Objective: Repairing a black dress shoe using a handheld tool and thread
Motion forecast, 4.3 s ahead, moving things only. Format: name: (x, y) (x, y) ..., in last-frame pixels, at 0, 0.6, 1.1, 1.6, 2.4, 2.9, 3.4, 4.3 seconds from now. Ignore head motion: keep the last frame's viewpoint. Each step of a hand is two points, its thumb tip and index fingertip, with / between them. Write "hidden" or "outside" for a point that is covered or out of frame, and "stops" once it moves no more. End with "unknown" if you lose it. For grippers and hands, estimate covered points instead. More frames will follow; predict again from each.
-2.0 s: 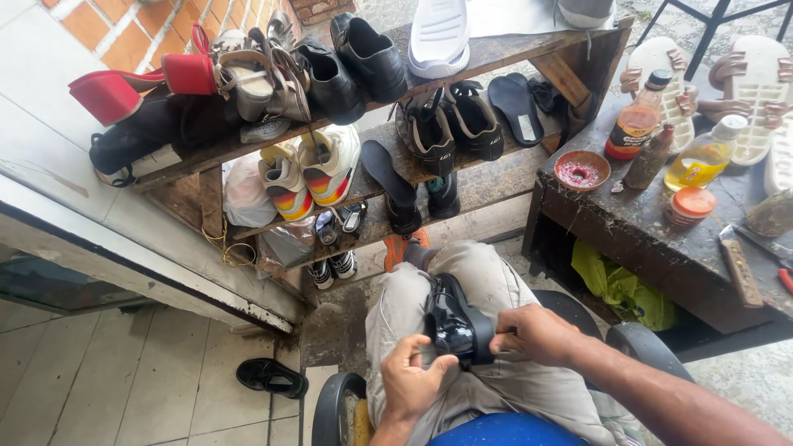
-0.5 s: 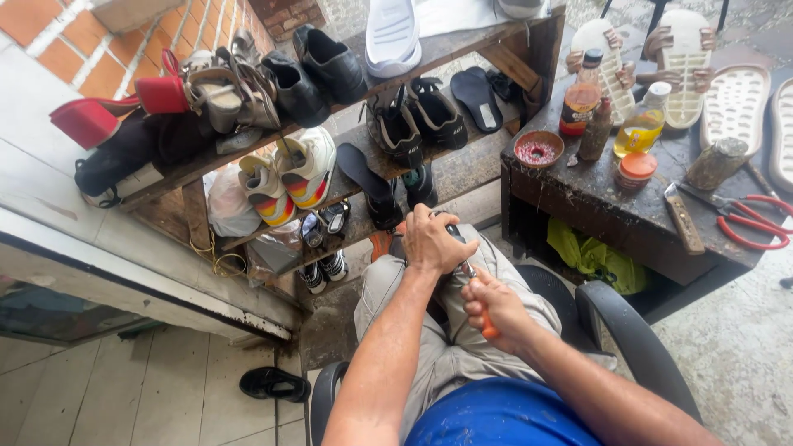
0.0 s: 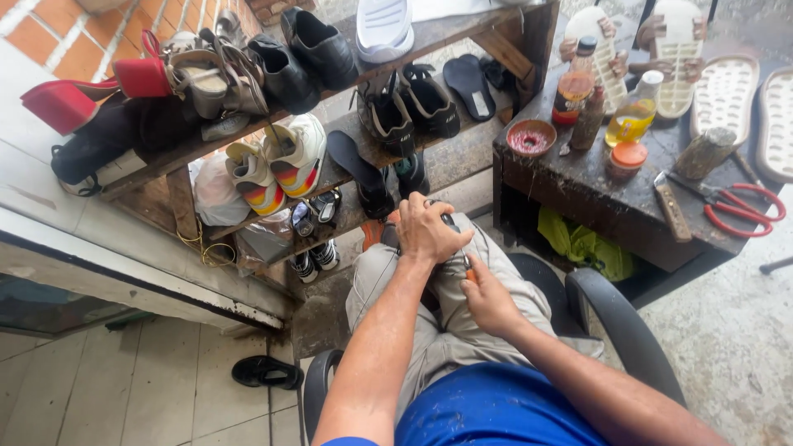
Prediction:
glossy black dress shoe: (441, 228) (441, 228) (443, 228) (444, 227) (442, 228) (442, 226) (442, 225) (396, 216)
orange-handled awl: (472, 278) (471, 268) (472, 284) (474, 285) (481, 288) (480, 279) (484, 289) (483, 347)
left hand: (467, 235)/(450, 217) (467, 235)/(450, 218) (468, 235)/(451, 218) (469, 235)/(452, 218) (468, 236)/(451, 220) (466, 237)/(451, 220) (466, 236)/(451, 220) (413, 210)/(396, 205)
right hand: (463, 285)/(461, 258) (469, 294)/(467, 259) (464, 295)/(464, 262) (468, 298)/(472, 266) (478, 304)/(475, 264) (482, 307)/(478, 268) (481, 306)/(482, 270) (509, 377)/(485, 331)

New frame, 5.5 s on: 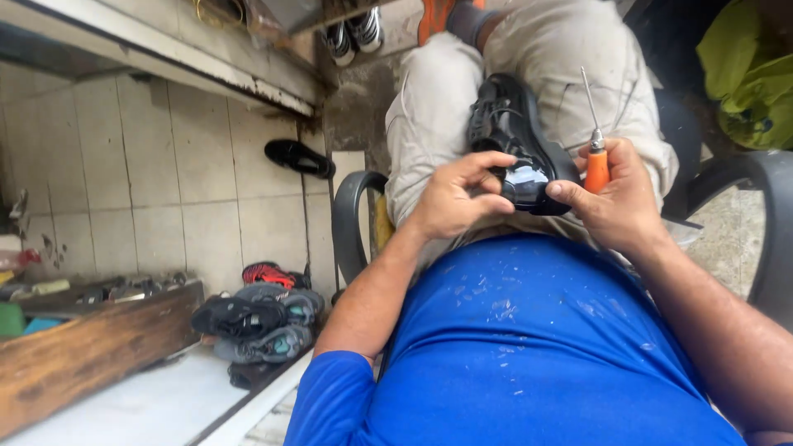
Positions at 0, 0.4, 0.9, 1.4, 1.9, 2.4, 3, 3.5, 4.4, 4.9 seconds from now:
glossy black dress shoe: (514, 139) (515, 147) (514, 147) (515, 146) (491, 142) (470, 138) (474, 137) (477, 139) (484, 155) (479, 156)
orange-handled awl: (597, 155) (589, 177) (582, 184) (591, 182) (575, 187) (536, 221) (513, 220) (519, 225) (563, 249) (550, 250)
thin black thread: hidden (468, 207) (461, 220) (445, 222) (415, 151) hidden hidden hidden hidden hidden
left hand: (507, 201)/(507, 157) (364, 175)/(351, 156) (411, 190)/(408, 204) (401, 186)/(394, 161) (503, 217)/(483, 163) (398, 193)/(394, 158) (405, 196)/(402, 161) (412, 201)/(407, 166) (471, 235)/(450, 202) (467, 235)/(448, 202)
right hand: (553, 186)/(587, 155) (548, 207)/(581, 173) (549, 210)/(573, 174) (550, 207)/(580, 174) (557, 222)/(556, 171) (544, 239)/(537, 207) (521, 241)/(511, 210) (528, 245)/(515, 215) (573, 266)/(556, 243) (556, 255)/(541, 244)

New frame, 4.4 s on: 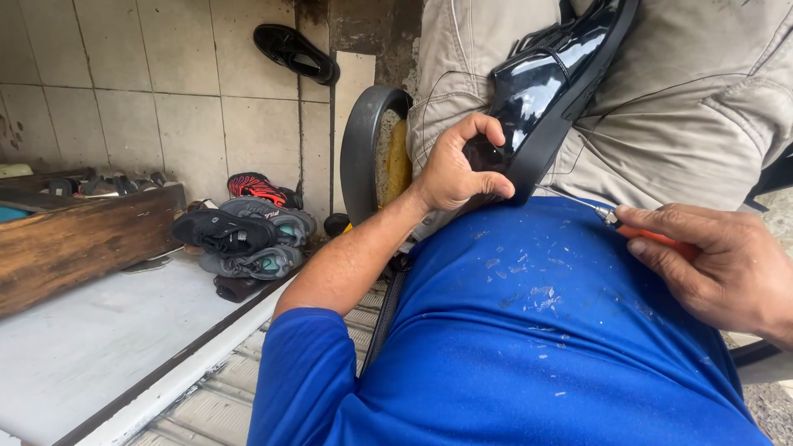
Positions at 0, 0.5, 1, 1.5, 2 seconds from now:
orange-handled awl: (627, 227) (605, 222) (595, 214) (602, 210) (598, 206)
right hand: (634, 249)/(619, 217) (614, 231)/(594, 212) (599, 217)/(580, 202) (603, 225)/(587, 192) (603, 219)/(581, 200)

